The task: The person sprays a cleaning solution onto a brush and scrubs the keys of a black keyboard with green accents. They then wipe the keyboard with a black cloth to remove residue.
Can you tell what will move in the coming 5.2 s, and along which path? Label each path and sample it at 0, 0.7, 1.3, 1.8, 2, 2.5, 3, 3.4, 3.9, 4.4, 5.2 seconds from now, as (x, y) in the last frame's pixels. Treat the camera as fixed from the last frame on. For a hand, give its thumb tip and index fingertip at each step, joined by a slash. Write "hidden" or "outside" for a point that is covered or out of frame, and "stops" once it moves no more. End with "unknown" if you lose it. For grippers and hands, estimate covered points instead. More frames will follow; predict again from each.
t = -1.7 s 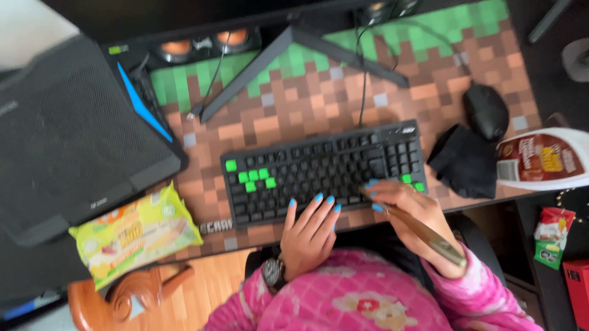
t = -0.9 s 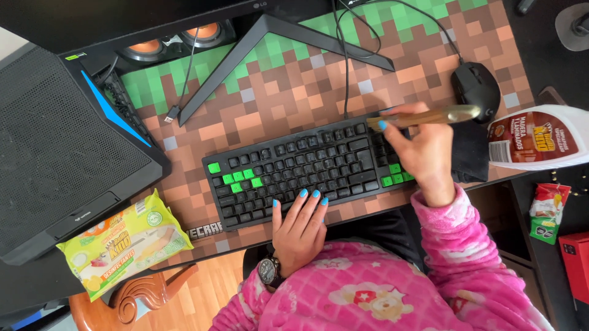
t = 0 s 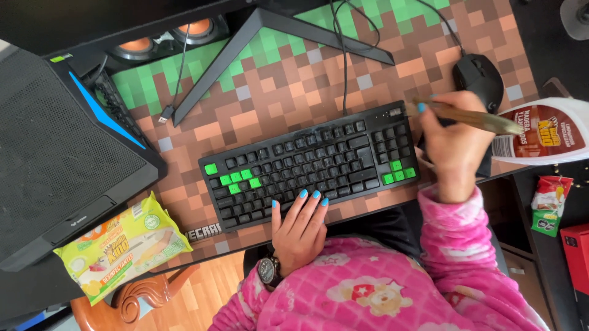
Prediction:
wooden-handled paintbrush: (460, 116) (446, 157) (408, 169) (418, 188) (458, 214) (464, 217) (463, 219) (444, 185) (433, 238) (442, 211) (399, 206)
left hand: (319, 216)/(329, 201) (318, 216)/(329, 202) (319, 216)/(330, 203) (364, 217)/(371, 193) (365, 217)/(371, 193) (365, 216)/(369, 193) (364, 218)/(370, 194) (364, 218)/(370, 195) (365, 217)/(370, 195) (363, 217)/(368, 195) (356, 229)/(363, 214)
right hand: (427, 107)/(432, 99) (403, 164)/(405, 156) (389, 157)/(377, 160) (401, 167)/(389, 172) (420, 191)/(409, 191) (421, 197)/(412, 195) (423, 199)/(417, 200) (414, 163)/(408, 164) (399, 208)/(391, 213) (414, 183)/(407, 183) (373, 188)/(369, 188)

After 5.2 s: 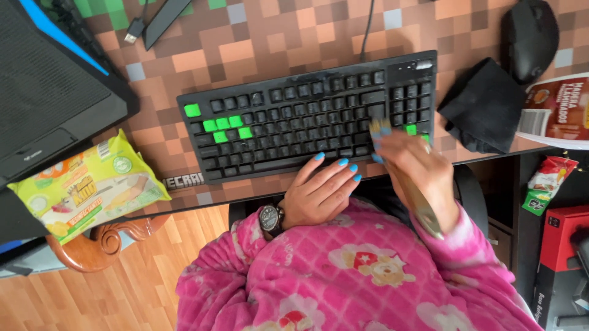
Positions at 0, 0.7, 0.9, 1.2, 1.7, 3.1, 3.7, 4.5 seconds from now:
wooden-handled paintbrush: (403, 177) (362, 203) (348, 163) (379, 179) (409, 140) (356, 157) (348, 164) (332, 167)
left hand: (350, 194)/(360, 179) (296, 197)/(306, 188) (296, 188)/(306, 177) (298, 189)/(308, 179) (298, 191)/(308, 178) (297, 187)/(309, 177) (298, 189)/(309, 179) (282, 206)/(291, 195)
right hand: (378, 152)/(373, 152) (328, 171)/(320, 172) (332, 125)/(322, 132) (343, 153)/(341, 140) (357, 125)/(366, 112) (341, 123)/(332, 124) (331, 133)/(323, 130) (316, 138)/(307, 133)

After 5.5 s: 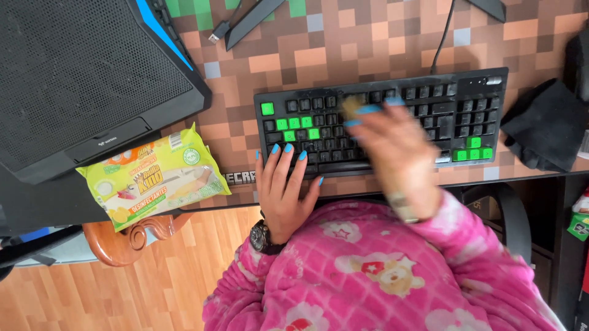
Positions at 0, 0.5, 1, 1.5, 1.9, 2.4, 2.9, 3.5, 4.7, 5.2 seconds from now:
wooden-handled paintbrush: (379, 161) (392, 149) (407, 143) (387, 145) (418, 178) (407, 184) (409, 186) (406, 204) (356, 190) (358, 184)
left hand: (318, 175)/(305, 158) (324, 174)/(309, 157) (330, 174)/(318, 156) (330, 174)/(319, 156) (331, 174)/(322, 157) (329, 174)/(323, 159) (329, 173)/(322, 158) (354, 194)/(358, 186) (358, 168)/(362, 153) (360, 154)/(360, 152)
right hand: (363, 134)/(352, 128) (379, 125)/(373, 115) (399, 107)/(382, 98) (362, 122)/(357, 111) (422, 148)/(411, 142) (403, 160)/(393, 152) (389, 158)/(386, 148) (391, 181)/(386, 177) (396, 180)/(394, 185) (396, 182)/(393, 186)

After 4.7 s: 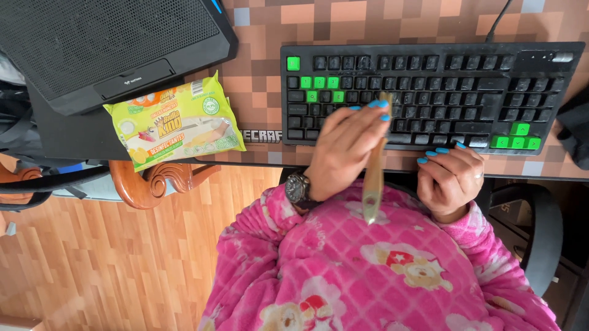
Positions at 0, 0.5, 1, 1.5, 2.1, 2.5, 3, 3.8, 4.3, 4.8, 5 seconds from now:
wooden-handled paintbrush: (376, 158) (380, 151) (379, 148) (366, 143) (344, 155) (341, 140) (330, 135) (275, 158) (279, 176) (295, 170) (283, 176)
left hand: (384, 135)/(390, 119) (389, 119)/(389, 117) (384, 113)/(384, 117) (370, 113)/(370, 113) (350, 130)/(354, 132) (344, 111)/(343, 115) (330, 113)/(334, 112) (293, 135)/(296, 118) (290, 151)/(282, 155) (297, 145)/(296, 143) (294, 148)/(287, 154)
right hand: (422, 158)/(419, 164) (422, 161)/(418, 165) (422, 161)/(417, 165) (422, 158)/(417, 164) (425, 156)/(419, 164) (426, 157)/(419, 163) (436, 156)/(424, 163) (439, 155)/(426, 160) (439, 155)/(426, 160) (438, 159)/(422, 162) (435, 157)/(422, 162)

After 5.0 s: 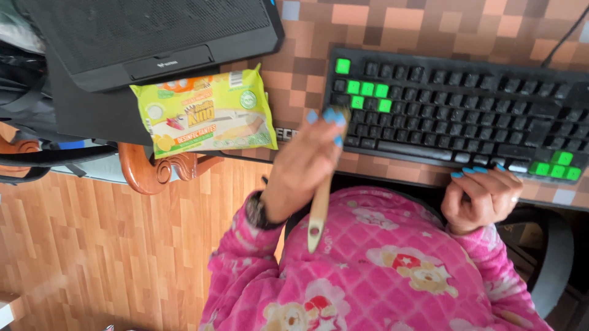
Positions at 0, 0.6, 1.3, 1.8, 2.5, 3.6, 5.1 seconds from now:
wooden-handled paintbrush: (324, 182) (432, 204) (400, 194) (455, 203) (385, 188) (471, 202) (515, 194)
left hand: (339, 155)/(329, 161) (433, 182)/(431, 179) (401, 172)/(406, 161) (456, 171)/(464, 162) (368, 150)/(376, 139) (369, 153)/(382, 143) (396, 160)/(411, 149)
right hand: (470, 176)/(457, 180) (459, 181)/(452, 184) (457, 181)/(449, 185) (441, 195)/(448, 189) (381, 172)/(371, 161) (460, 175)/(462, 163) (503, 159)/(505, 150)

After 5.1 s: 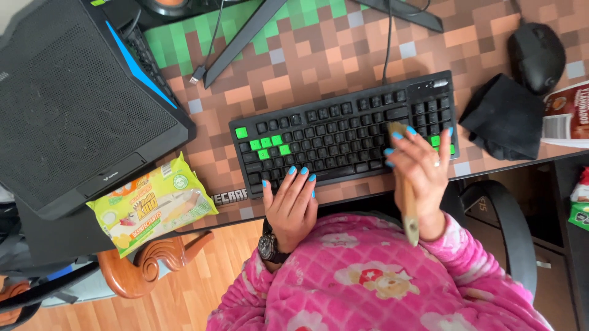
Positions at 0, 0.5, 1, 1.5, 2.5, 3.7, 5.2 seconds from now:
wooden-handled paintbrush: (406, 184) (411, 179) (391, 188) (470, 172) (459, 111) stops
black cloth: (502, 118) (502, 118) (502, 118) (502, 118) (494, 106) (377, 225) (375, 159)
left hand: (309, 189)/(315, 177) (309, 190)/(316, 177) (306, 188)/(314, 176) (308, 190)/(315, 179) (408, 197)/(424, 185) (375, 239)/(388, 217) (272, 187)/(269, 172)
right hand: (387, 160)/(384, 152) (407, 146)/(401, 140) (374, 167)/(372, 155) (427, 161)/(429, 143) (486, 134)/(496, 123) (384, 222)/(377, 204) (367, 180)/(360, 161)

